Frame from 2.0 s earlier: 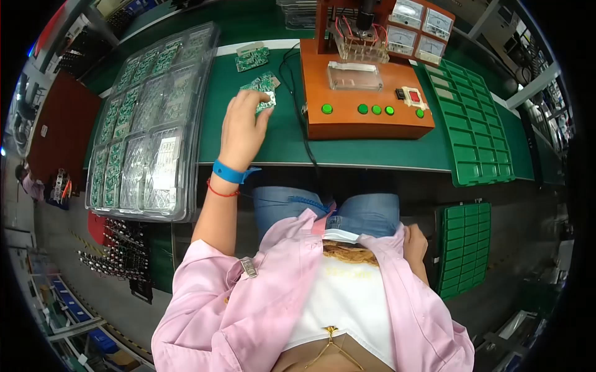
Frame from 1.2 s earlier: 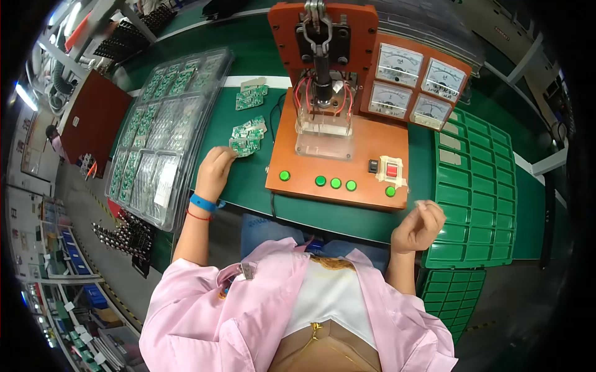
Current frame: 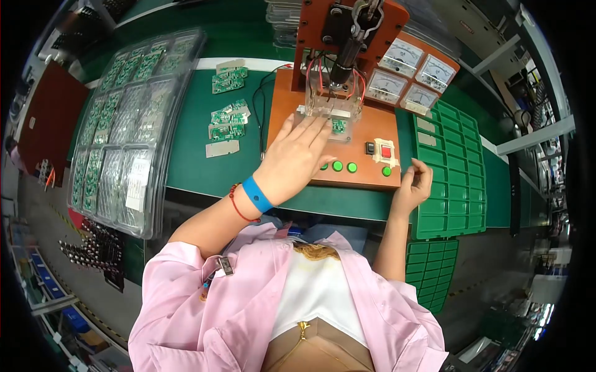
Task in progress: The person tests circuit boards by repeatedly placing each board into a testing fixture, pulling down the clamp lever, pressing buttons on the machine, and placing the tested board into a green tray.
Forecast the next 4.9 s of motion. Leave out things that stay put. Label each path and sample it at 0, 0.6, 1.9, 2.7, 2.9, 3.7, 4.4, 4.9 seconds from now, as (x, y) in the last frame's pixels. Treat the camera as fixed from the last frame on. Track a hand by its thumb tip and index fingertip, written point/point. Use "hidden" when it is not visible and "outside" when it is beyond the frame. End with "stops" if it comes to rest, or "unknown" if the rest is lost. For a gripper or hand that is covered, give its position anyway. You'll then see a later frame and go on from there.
red-handled clamp lever: (367, 13) (362, 10) (362, 75) stops
left hand: (326, 153)/(330, 125) (294, 178)/(299, 156) (285, 175)/(285, 151) (285, 175)/(286, 151) (285, 176)/(286, 151) (288, 173)/(289, 159) (282, 180)/(281, 150) (287, 175)/(287, 160)
right hand: (412, 169)/(412, 160) (432, 2)/outside (387, 156)/(393, 132) (369, 187)/(387, 164) (326, 194)/(334, 167) (322, 191)/(335, 166) (386, 135)/(393, 121) (364, 174)/(372, 151)

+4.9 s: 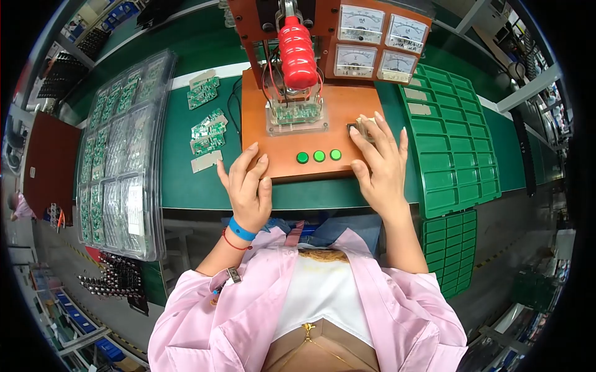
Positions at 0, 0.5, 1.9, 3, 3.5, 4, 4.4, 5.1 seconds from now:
red-handled clamp lever: (296, 51) (296, 51) (296, 51) (296, 51) (296, 51) outside (298, 51) (298, 51)
green circuit board: (297, 113) (297, 113) (298, 114) (425, 125) stops
green circuit board: (206, 161) (206, 161) (206, 159) (303, 111) (299, 115) stops
left hand: (266, 176)/(265, 160) (269, 176)/(267, 159) (194, 166)/(201, 156) (290, 130)/(299, 111) (296, 150)/(297, 113) (266, 180)/(264, 155) stops
right hand: (347, 159)/(354, 132) (347, 155)/(360, 125) (295, 134)/(291, 125) (408, 149)/(405, 137) (409, 145)/(407, 134) outside (385, 114)/(414, 53) (341, 179)/(342, 153)

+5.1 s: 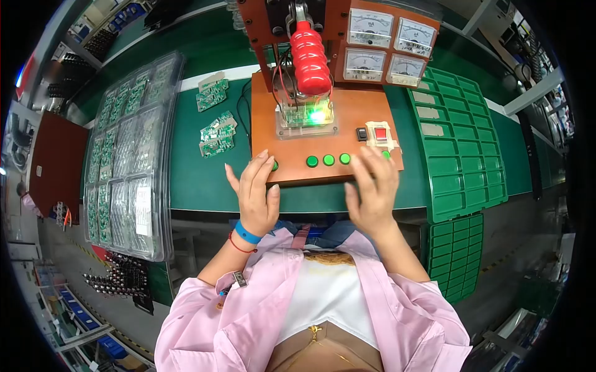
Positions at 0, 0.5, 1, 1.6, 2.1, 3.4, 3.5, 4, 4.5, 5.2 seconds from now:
red-handled clamp lever: (308, 57) (308, 57) (308, 57) (308, 57) (308, 57) (304, 4) (300, 7) stops
green circuit board: (306, 116) (306, 116) (306, 116) (306, 116) (306, 116) (306, 116) (306, 116) (307, 116) (437, 148) (438, 148)
green circuit board: (216, 147) (216, 147) (216, 147) (216, 147) (216, 147) (216, 150) (217, 148) (215, 147) (269, 142) (310, 117)
left hand: (274, 184)/(270, 159) (273, 185)/(269, 159) (278, 180)/(276, 165) (275, 187)/(268, 161) (280, 179)/(276, 166) (216, 157)/(211, 143) (216, 155)/(213, 145) (211, 153)/(212, 150) (245, 155)/(257, 140) (302, 140)/(311, 116)
right hand: (350, 183)/(351, 158) (323, 188)/(326, 160) (323, 186)/(326, 161) (379, 119)/(385, 102) (353, 167)/(363, 137) outside (300, 99)/(286, 83) (306, 134)/(303, 129) (446, 149)/(443, 142) (413, 149)/(410, 135)

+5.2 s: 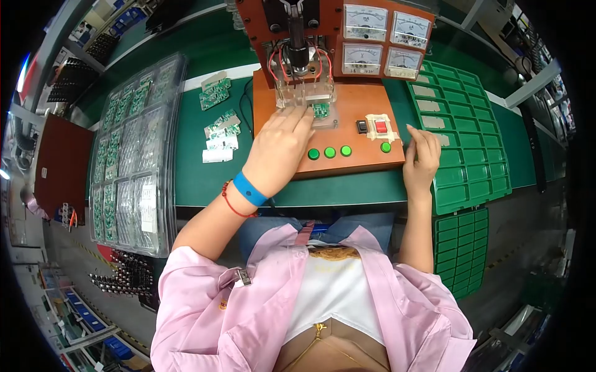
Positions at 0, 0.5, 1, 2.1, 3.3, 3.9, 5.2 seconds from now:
red-handled clamp lever: (293, 7) (293, 7) (283, 1) (303, 50) (303, 50) (303, 50) (306, 3)
left hand: (303, 133)/(310, 109) (307, 146)/(306, 115) (276, 171)/(274, 148) (277, 177)/(274, 153) (271, 178)/(262, 151) (278, 171)/(277, 158) (218, 163)/(213, 150)
right hand: (413, 141)/(410, 127) (423, 118)/(417, 102) outside (353, 174)/(354, 151) (380, 114)/(390, 91) (355, 158)/(364, 129) outside

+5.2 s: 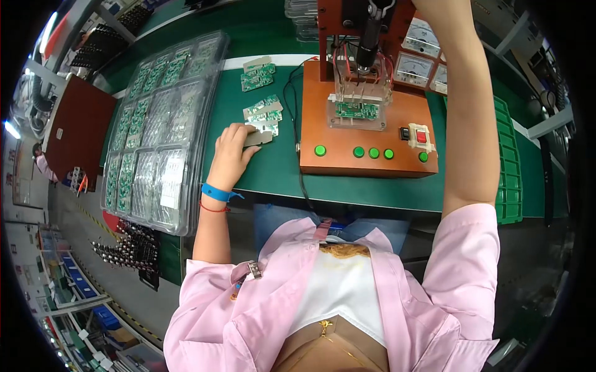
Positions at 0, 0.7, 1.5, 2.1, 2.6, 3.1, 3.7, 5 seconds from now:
red-handled clamp lever: (380, 7) hidden hidden (372, 10) (372, 10) (375, 5) (382, 53) (382, 53)
green circuit board: (357, 111) (357, 107) (469, 175) stops
green circuit board: (258, 139) (262, 143) (324, 133) (360, 114) (359, 111) stops
left hand: (255, 146)/(253, 132) (262, 148)/(260, 139) (301, 144)/(320, 128) (359, 136)/(363, 110) (356, 148)/(358, 112) (323, 167)/(323, 140) (328, 170)/(324, 142) (323, 168)/(321, 147)
right hand: outside (360, 125)/(356, 115) (480, 171)/(478, 156) (451, 154)/(451, 141) (455, 149)/(454, 134) outside (421, 134)/(429, 116) (361, 178)/(370, 152)

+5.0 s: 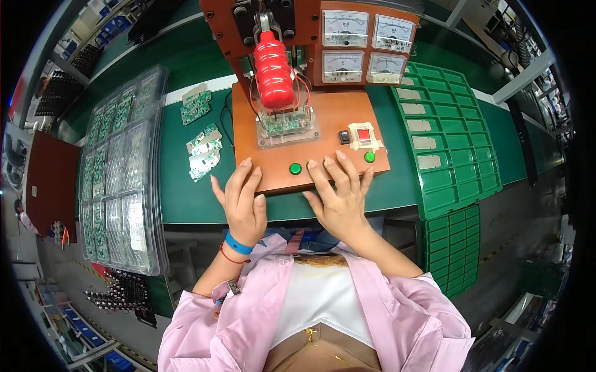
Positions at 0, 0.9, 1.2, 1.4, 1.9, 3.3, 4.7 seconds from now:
green circuit board: (287, 125) (287, 125) (287, 125) (287, 125) (287, 125) (281, 124) (432, 181)
green circuit board: (205, 166) (205, 166) (205, 166) (205, 166) (205, 166) (200, 172) (295, 123)
left hand: (260, 193)/(257, 171) (263, 193)/(257, 170) (263, 189)/(260, 174) (263, 189)/(260, 175) (262, 190)/(260, 174) (196, 179)/(195, 172) (287, 144)/(286, 123)
right hand: (307, 192)/(309, 165) (362, 121)/(366, 102) (338, 170)/(348, 138) (337, 173)/(347, 138) (336, 166)/(347, 133) (283, 143)/(286, 142) (401, 146)/(395, 136)

